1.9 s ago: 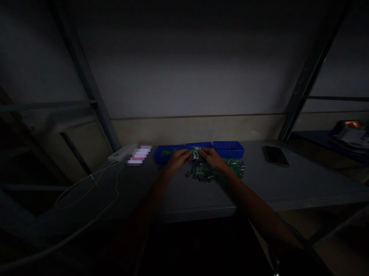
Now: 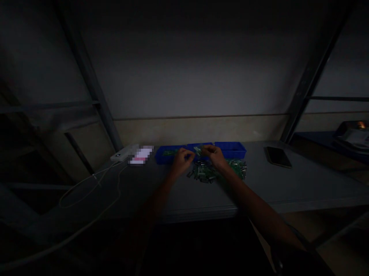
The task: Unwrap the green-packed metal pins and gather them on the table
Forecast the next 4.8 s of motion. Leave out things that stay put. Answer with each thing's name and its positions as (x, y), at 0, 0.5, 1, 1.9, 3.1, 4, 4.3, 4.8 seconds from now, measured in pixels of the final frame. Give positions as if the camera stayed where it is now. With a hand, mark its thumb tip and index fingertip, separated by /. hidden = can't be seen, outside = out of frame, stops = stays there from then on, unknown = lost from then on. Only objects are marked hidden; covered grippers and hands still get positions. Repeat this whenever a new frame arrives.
small green packet of metal pins: (198, 151) (185, 152) (178, 153) hidden hidden hidden hidden hidden
left hand: (193, 155)/(195, 156) (180, 148)/(181, 150) (175, 150)/(178, 151) (195, 158)/(195, 152) (193, 156)/(193, 153) stops
right hand: (202, 149)/(201, 148) (195, 159)/(192, 155) (208, 149)/(207, 150) (198, 153)/(199, 159) (201, 151)/(203, 155) (199, 155)/(202, 157) (199, 154)/(203, 157) (199, 152)/(201, 154)

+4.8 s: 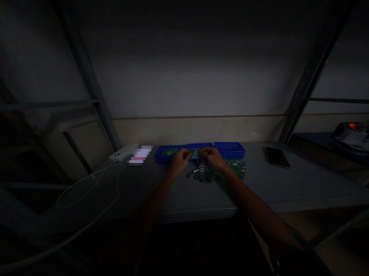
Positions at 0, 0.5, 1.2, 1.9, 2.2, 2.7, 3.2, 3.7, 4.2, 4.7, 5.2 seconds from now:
left hand: (191, 154)/(191, 154) (191, 157)/(193, 156) (193, 152)/(192, 156) (193, 155)/(193, 154) (193, 155)/(193, 155) (195, 163)/(196, 163) (193, 152)/(191, 157) (192, 153)/(191, 152) (190, 157)/(192, 155) (181, 143)/(186, 153) (186, 149)/(186, 150)
right hand: (198, 152)/(200, 154) (199, 150)/(202, 152) (198, 151)/(200, 151) (199, 150)/(201, 152) (199, 150)/(201, 152) (200, 151)/(200, 151) (201, 157)/(197, 155) (204, 142)/(200, 151) (200, 150)/(202, 146) (196, 156)/(191, 156) (198, 153)/(195, 156)

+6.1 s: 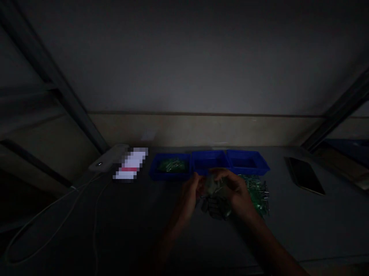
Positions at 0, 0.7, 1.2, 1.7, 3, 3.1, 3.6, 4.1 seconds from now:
small green packet of metal pins: (212, 185) (207, 178) (212, 175) (205, 175) (211, 176) (211, 176) (202, 175) (199, 172)
left hand: (200, 173)/(208, 180) (198, 178)/(200, 173) (203, 181)/(207, 180) (204, 177)/(202, 177) (203, 183)/(208, 181) (204, 184)/(209, 182) (195, 168)/(198, 176) (199, 178)/(197, 171)
right hand: (217, 184)/(216, 182) (218, 169)/(212, 180) (216, 177)/(217, 173) (215, 179)/(211, 180) (216, 170)/(214, 179) (215, 173)/(214, 179) (209, 181)/(201, 178) (210, 175)/(206, 177)

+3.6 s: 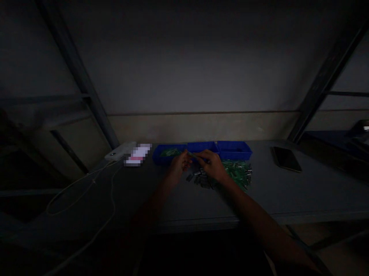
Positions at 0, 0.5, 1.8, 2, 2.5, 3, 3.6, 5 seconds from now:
small green packet of metal pins: (193, 155) (190, 153) (195, 153) (197, 155) (196, 156) (199, 156) (202, 148) (200, 151)
left hand: (187, 149)/(190, 157) (190, 157)/(189, 153) (193, 156)/(193, 152) (188, 152)/(193, 151) (193, 155)/(189, 147) (193, 158)/(196, 156) (196, 159)/(197, 160) (194, 153)/(196, 158)
right hand: (197, 158)/(191, 157) (199, 155)/(196, 158) (202, 153)/(200, 153) (203, 153)/(199, 152) (202, 148)/(201, 147) (201, 151)/(203, 155) (207, 151)/(206, 147) (202, 151)/(204, 156)

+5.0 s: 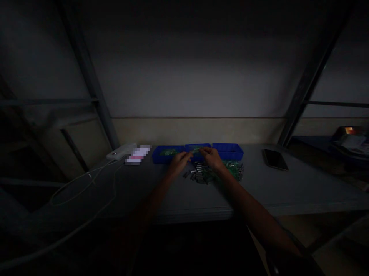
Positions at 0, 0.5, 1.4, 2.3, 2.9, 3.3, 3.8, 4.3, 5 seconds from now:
left hand: (191, 152)/(192, 157) (190, 154)/(189, 155) (189, 152)/(192, 156) (187, 153)/(187, 153) (184, 153)/(186, 153) (188, 158)/(189, 158) (188, 165)/(188, 166) (193, 158)/(194, 157) (173, 153)/(172, 153)
right hand: (198, 149)/(200, 155) (200, 157)/(194, 154) (200, 150)/(198, 150) (193, 152)/(193, 154) (188, 177)/(185, 177) (193, 161)/(190, 162) (193, 162)/(191, 163) (193, 149)/(190, 162) (199, 148)/(199, 156)

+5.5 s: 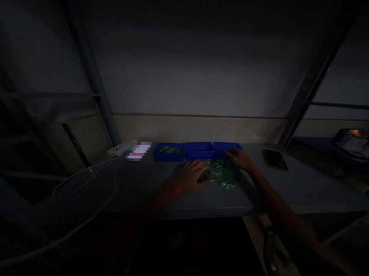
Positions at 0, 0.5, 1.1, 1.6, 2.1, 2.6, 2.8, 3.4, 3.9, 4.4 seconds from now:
small green packet of metal pins: hidden hidden hidden (196, 157) (194, 152) (193, 152) stops
left hand: (209, 183)/(212, 168) (212, 176)/(216, 169) (193, 153)/(197, 147) (198, 160)/(200, 150) (192, 151)/(190, 146) (190, 150)/(189, 149) (191, 150)/(190, 153) (190, 148)/(188, 147) (188, 149)/(187, 145) (189, 152)/(190, 151)
right hand: (225, 153)/(224, 153) (211, 171)/(211, 162) (193, 141)/(191, 148) (196, 149)/(196, 151) (196, 148)/(196, 150) (197, 150)/(197, 152) (198, 148)/(197, 152) (197, 146)/(198, 152) (197, 148)/(197, 146) (197, 144)/(200, 149)

